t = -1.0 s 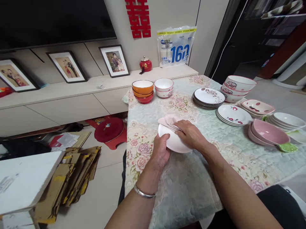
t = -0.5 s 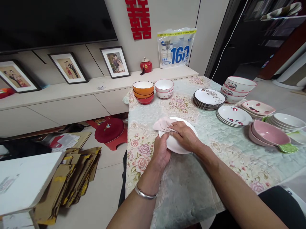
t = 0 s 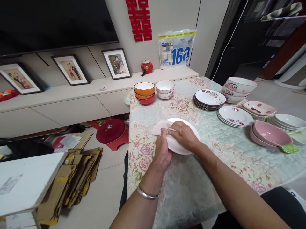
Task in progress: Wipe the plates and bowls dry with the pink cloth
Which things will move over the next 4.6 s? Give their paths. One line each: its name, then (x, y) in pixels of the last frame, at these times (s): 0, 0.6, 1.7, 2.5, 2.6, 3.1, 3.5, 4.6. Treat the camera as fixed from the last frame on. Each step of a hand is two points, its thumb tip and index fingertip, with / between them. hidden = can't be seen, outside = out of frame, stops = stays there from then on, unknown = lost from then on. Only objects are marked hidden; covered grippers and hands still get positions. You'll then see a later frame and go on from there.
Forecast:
plain white plate: (181, 136) (180, 136) (183, 136) (183, 135) (182, 135) (179, 135) (177, 132) (185, 141)
pink cloth: (163, 127) (168, 133) (167, 127) (170, 129) (168, 134) (186, 124) (173, 143) (201, 122)
right hand: (170, 131)/(169, 132) (174, 137)/(172, 137) (171, 134)/(170, 133) (172, 137)/(171, 136) (170, 142)/(170, 142) (186, 126)/(187, 127) (171, 145)/(174, 146) (198, 114)/(199, 116)

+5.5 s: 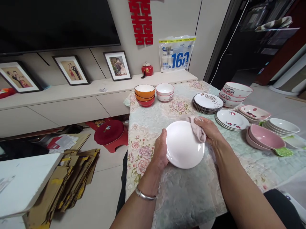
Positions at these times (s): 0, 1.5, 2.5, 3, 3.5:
plain white plate: (185, 144) (178, 141) (173, 138) (179, 140) (170, 134)
pink cloth: (197, 128) (192, 133) (187, 134) (193, 134) (185, 132)
left hand: (166, 129)/(173, 132) (165, 131)/(167, 132) (161, 131)/(162, 131) (168, 131)/(172, 130) (160, 131)/(160, 129)
right hand: (192, 119)/(194, 122) (185, 125)/(187, 126) (182, 124)/(183, 126) (186, 127)/(188, 127) (181, 124)/(182, 123)

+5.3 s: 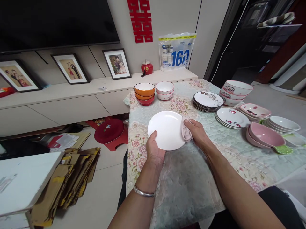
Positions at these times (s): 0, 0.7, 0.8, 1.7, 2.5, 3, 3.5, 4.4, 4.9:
plain white plate: (167, 130) (169, 132) (169, 132) (169, 133) (175, 135) (172, 132) (176, 134) (177, 137) (178, 134)
pink cloth: hidden (185, 133) (185, 133) (185, 134) (188, 131) (186, 131) (187, 118) (179, 132) (174, 149)
left hand: (158, 130)/(159, 126) (162, 132)/(161, 127) (163, 133)/(162, 127) (164, 135)/(161, 128) (168, 131)/(166, 129) (164, 129)/(161, 127) (163, 129)/(166, 128) (160, 130)/(168, 128) (159, 130)/(170, 130)

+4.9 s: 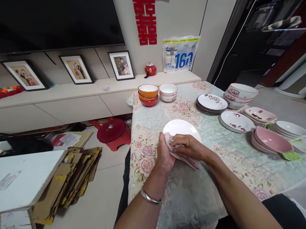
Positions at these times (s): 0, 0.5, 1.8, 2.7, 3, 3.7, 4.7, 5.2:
plain white plate: (182, 136) (173, 134) (164, 130) (177, 125) (200, 110) (212, 103) stops
pink cloth: (178, 152) (185, 153) (190, 149) (191, 152) stops
left hand: (162, 132)/(173, 132) (155, 130)/(164, 127) (145, 133)/(151, 126) (155, 127)/(167, 123) (178, 133)/(178, 133) stops
right hand: (172, 150)/(170, 151) (178, 149)/(176, 150) (188, 128)/(184, 129) (191, 124)/(192, 128) (209, 116)/(211, 118) (219, 109)/(219, 108) (218, 106)/(218, 108) (181, 126)/(181, 127)

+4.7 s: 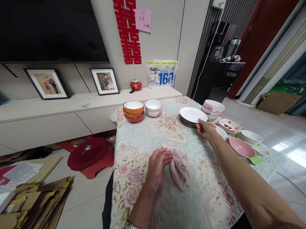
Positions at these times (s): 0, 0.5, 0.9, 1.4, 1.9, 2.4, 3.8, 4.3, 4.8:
orange bowl with white inside: (133, 107) (133, 107) (133, 107) (133, 107) (133, 107) (133, 107) (133, 106) (145, 114) (154, 135)
left hand: (167, 153)/(167, 150) (166, 151)/(166, 149) (158, 153)/(157, 149) (159, 155)/(159, 150) (162, 156)/(162, 151) (132, 116)/(131, 118) (128, 110)/(126, 110) (136, 120)/(136, 120) (145, 141)/(146, 141)
right hand: (198, 120)/(198, 122) (168, 142)/(168, 143) (167, 146)/(166, 147) (188, 133)/(187, 132) (182, 140)/(181, 140) (178, 140)/(176, 140) (178, 139)/(176, 140) (176, 139)/(174, 140) (172, 156)/(170, 155)

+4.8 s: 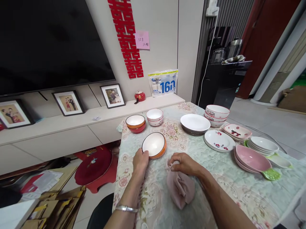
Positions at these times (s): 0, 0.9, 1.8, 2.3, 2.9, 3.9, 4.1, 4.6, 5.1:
pink cloth: (180, 183) (180, 163) (171, 150) (173, 163) (167, 148) (163, 150) stops
orange bowl with white inside: (154, 146) (168, 152) (169, 151) (173, 152) (171, 149) (167, 150) stops
left hand: (145, 152)/(147, 152) (167, 161)/(156, 144) (170, 157)/(161, 145) (169, 156)/(162, 144) (167, 152)/(161, 144) (159, 149)/(158, 144) (165, 152)/(158, 145) (163, 151)/(158, 145) (160, 150)/(158, 144)
right hand: (172, 168)/(169, 168) (176, 145)/(175, 139) (172, 153)/(168, 146) (168, 159)/(163, 152) (167, 162)/(162, 157) (172, 166)/(160, 161) (167, 164)/(161, 161) (169, 164)/(164, 164) (172, 164)/(163, 161)

